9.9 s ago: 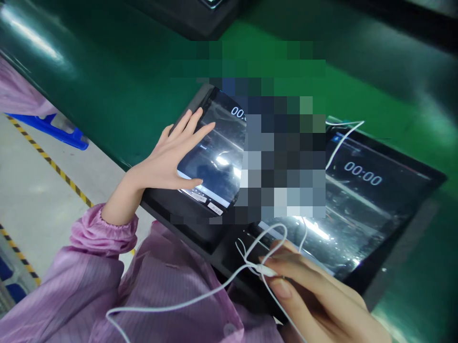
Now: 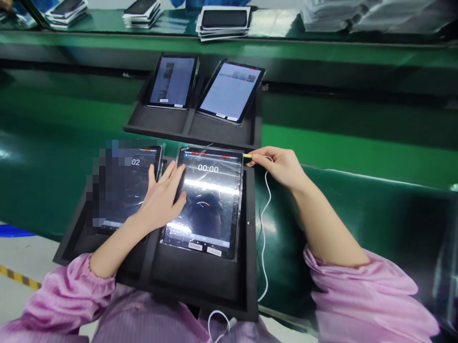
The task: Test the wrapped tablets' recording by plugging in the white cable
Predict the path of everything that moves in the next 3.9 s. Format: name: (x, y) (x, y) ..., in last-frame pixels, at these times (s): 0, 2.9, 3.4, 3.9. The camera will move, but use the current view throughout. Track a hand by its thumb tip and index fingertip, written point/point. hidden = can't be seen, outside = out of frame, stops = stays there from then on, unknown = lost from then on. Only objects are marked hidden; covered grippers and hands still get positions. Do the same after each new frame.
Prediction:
white earphone cable with yellow plug: (263, 257) hidden hidden (245, 231)
wrapped black tablet: (204, 200) (212, 195) stops
left hand: (183, 189)/(182, 166) (199, 257)/(204, 233) (200, 260)/(205, 234) (205, 270)/(209, 239)

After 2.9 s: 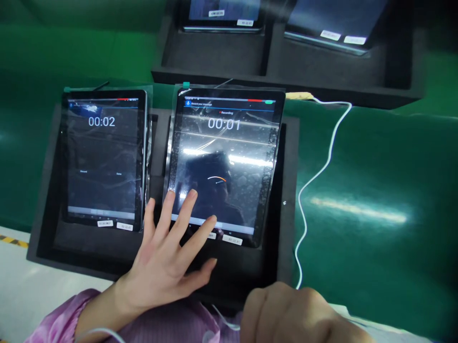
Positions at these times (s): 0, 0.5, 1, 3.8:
white earphone cable with yellow plug: hidden hidden (306, 233) (290, 229)
black foam tray: (159, 195) (159, 195) (159, 195) (142, 235)
left hand: (209, 251)/(214, 220) (210, 254)/(216, 221) (218, 264)/(221, 226) (147, 295)/(152, 274)

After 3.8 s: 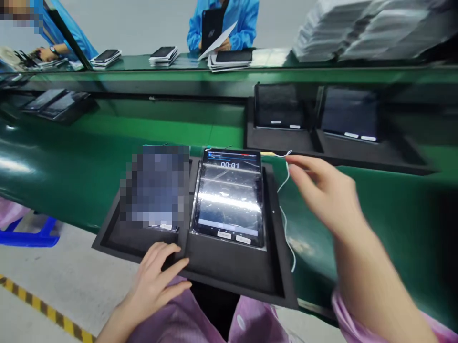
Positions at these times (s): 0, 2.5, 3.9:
white earphone cable with yellow plug: (286, 233) (327, 281) (317, 325)
black foam tray: (190, 217) (258, 124) (258, 124)
wrapped black tablet: hidden outside (233, 236)
left hand: (184, 275)/(187, 261) (218, 156)/(217, 156) (207, 197)/(201, 184)
right hand: (282, 163)/(277, 155) outside (279, 210)/(265, 203)

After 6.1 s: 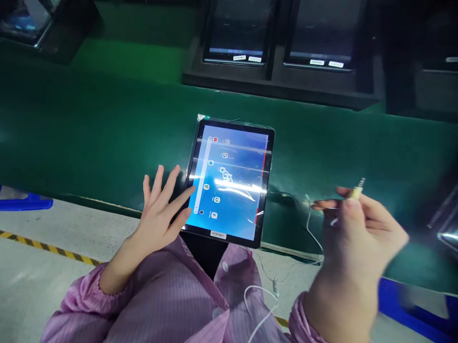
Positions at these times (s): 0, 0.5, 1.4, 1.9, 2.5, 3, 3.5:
white earphone cable with yellow plug: (317, 250) (279, 269) (288, 234) (276, 234) (274, 225) (276, 220) (264, 223)
wrapped black tablet: (229, 181) (229, 181) (229, 181) (196, 187) (199, 189) (202, 183) (201, 179)
left hand: (185, 208)/(196, 187) (244, 252)/(248, 228) (214, 156)/(220, 129) (170, 155)/(169, 133) (166, 161)/(173, 135) (177, 154)/(179, 128) (183, 163)/(181, 130)
right hand: (339, 195)/(334, 192) (305, 194)/(301, 186) (276, 171)/(272, 164) (254, 143)/(251, 142) (250, 142)/(245, 147) (265, 165)/(255, 157) (245, 263)/(231, 254)

